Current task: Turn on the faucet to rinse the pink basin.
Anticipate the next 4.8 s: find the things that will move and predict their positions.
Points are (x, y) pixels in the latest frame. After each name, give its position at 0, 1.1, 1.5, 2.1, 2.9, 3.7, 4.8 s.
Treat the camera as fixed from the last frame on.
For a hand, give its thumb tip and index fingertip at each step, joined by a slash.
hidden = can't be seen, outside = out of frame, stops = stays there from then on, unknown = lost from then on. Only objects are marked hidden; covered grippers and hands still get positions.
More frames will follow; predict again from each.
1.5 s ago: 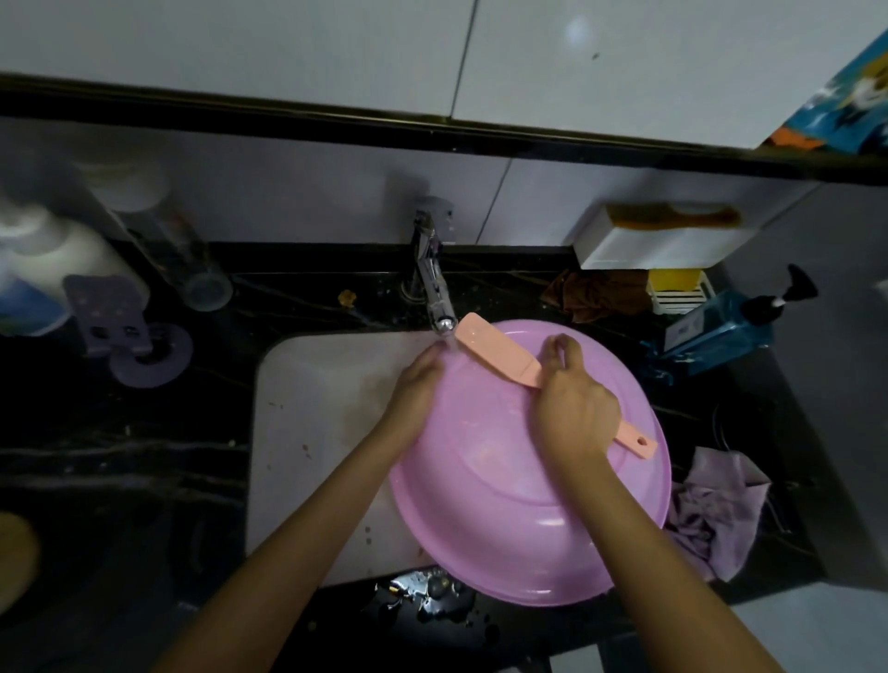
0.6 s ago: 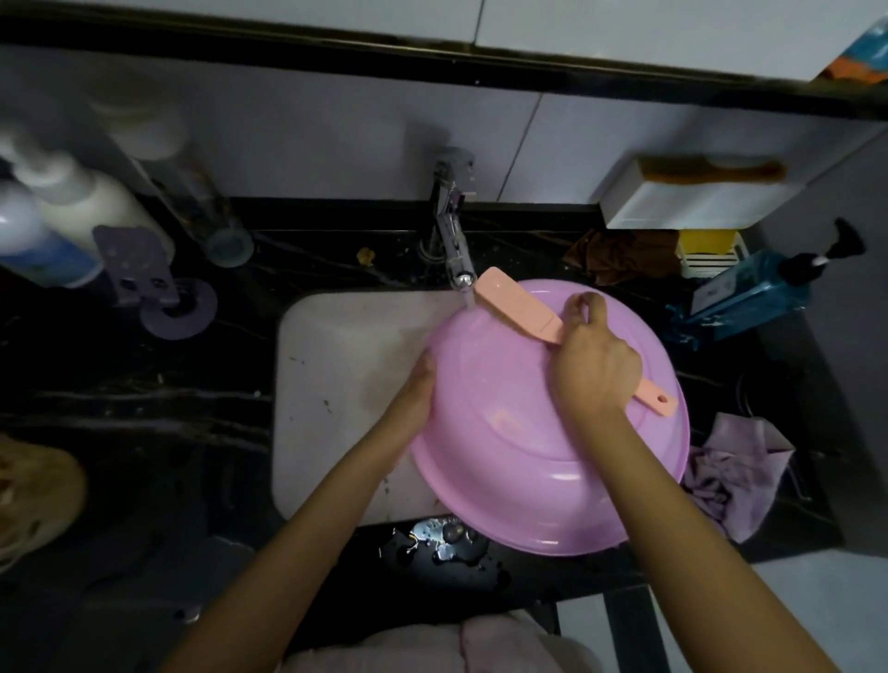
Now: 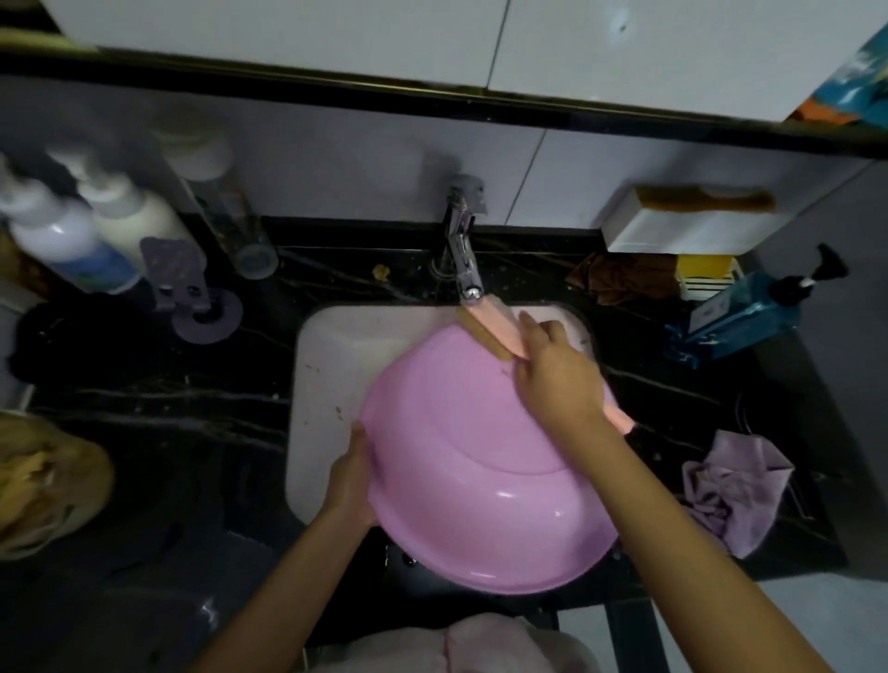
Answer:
pink plastic basin: (488, 458) (404, 423) (409, 426) (410, 426) (384, 428) (506, 407) (580, 410)
peach scrub brush: (538, 358) (492, 377) (515, 399) (549, 402) (508, 377) (659, 399) (752, 395)
left hand: (363, 415)/(382, 435) (279, 411)/(298, 423) (285, 416)/(302, 425) (258, 433)/(294, 437) (213, 430)/(242, 443) (386, 383)/(402, 390) (476, 331)/(491, 344)
right hand: (519, 360)/(524, 313) (491, 381)/(473, 358) (512, 402)/(492, 381) (525, 384)/(526, 398) (484, 363)/(488, 376) (640, 377)/(637, 387) (733, 355)/(737, 365)

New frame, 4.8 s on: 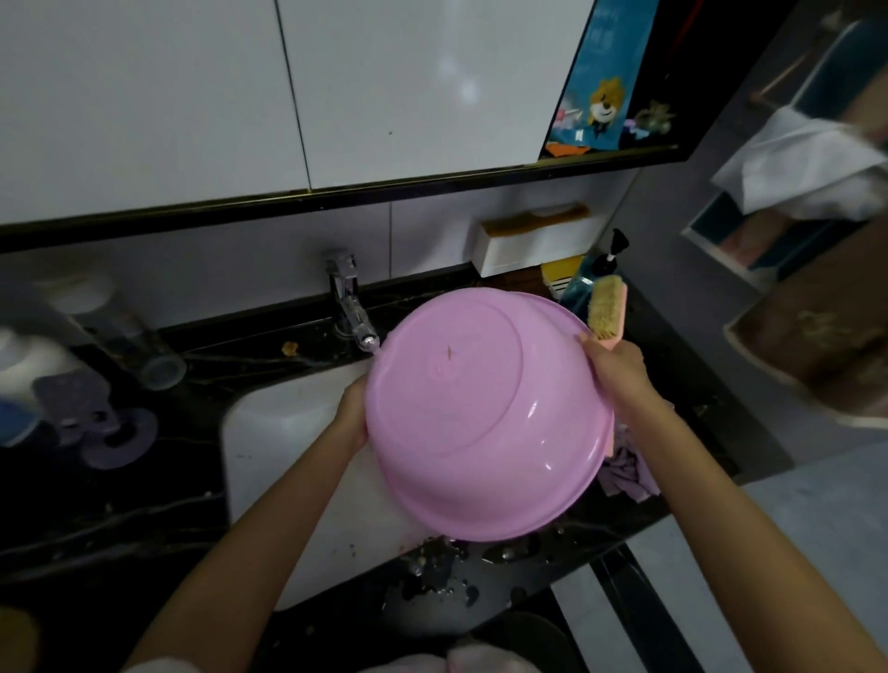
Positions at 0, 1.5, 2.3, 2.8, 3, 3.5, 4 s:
pink plastic basin: (488, 413) (501, 407) (459, 436) (380, 469) (356, 474) (330, 478) (342, 469)
peach scrub brush: (608, 358) (619, 350) (570, 380) (482, 395) (455, 392) (451, 414) (451, 375)
left hand: (387, 374)/(399, 380) (392, 372)/(398, 368) (323, 454)/(361, 446) (226, 493)/(258, 490) (195, 530)/(229, 523) (198, 575)/(214, 555) (223, 498)/(233, 478)
right hand: (581, 331)/(594, 339) (592, 321)/(608, 320) (566, 378)/(569, 395) (481, 401)/(475, 414) (443, 398)/(434, 409) (402, 401)/(397, 408) (461, 387)/(446, 384)

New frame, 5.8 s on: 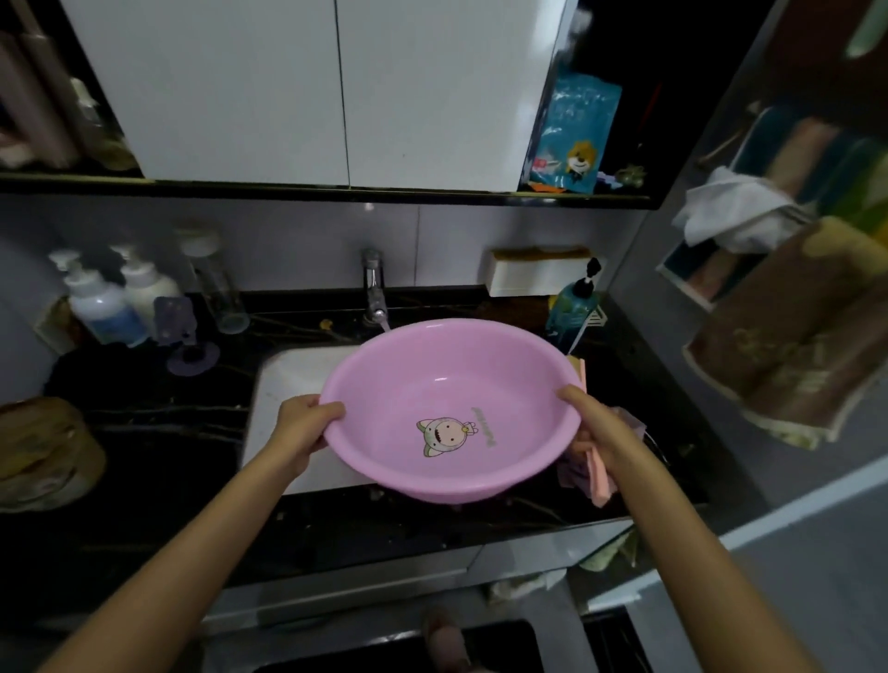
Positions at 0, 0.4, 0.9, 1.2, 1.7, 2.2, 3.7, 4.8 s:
pink plastic basin: (451, 409) (364, 408) (293, 374) (308, 378) (392, 400) (462, 361) (444, 328) (312, 415)
peach scrub brush: (588, 427) (484, 404) (402, 369) (411, 366) (502, 361) (563, 339) (474, 317) (485, 362)
left hand: (340, 412)/(342, 408) (255, 394)/(257, 392) (227, 368)/(195, 339) (243, 379)/(214, 345) (288, 418)/(295, 407) (359, 388)/(343, 374) (348, 363)/(342, 327) (210, 456)/(201, 450)
right hand: (555, 393)/(553, 409) (451, 382)/(454, 393) (374, 352)/(374, 385) (382, 351)/(385, 381) (476, 369)/(477, 362) (536, 342)/(546, 328) (483, 330)/(489, 288) (482, 377)/(482, 350)

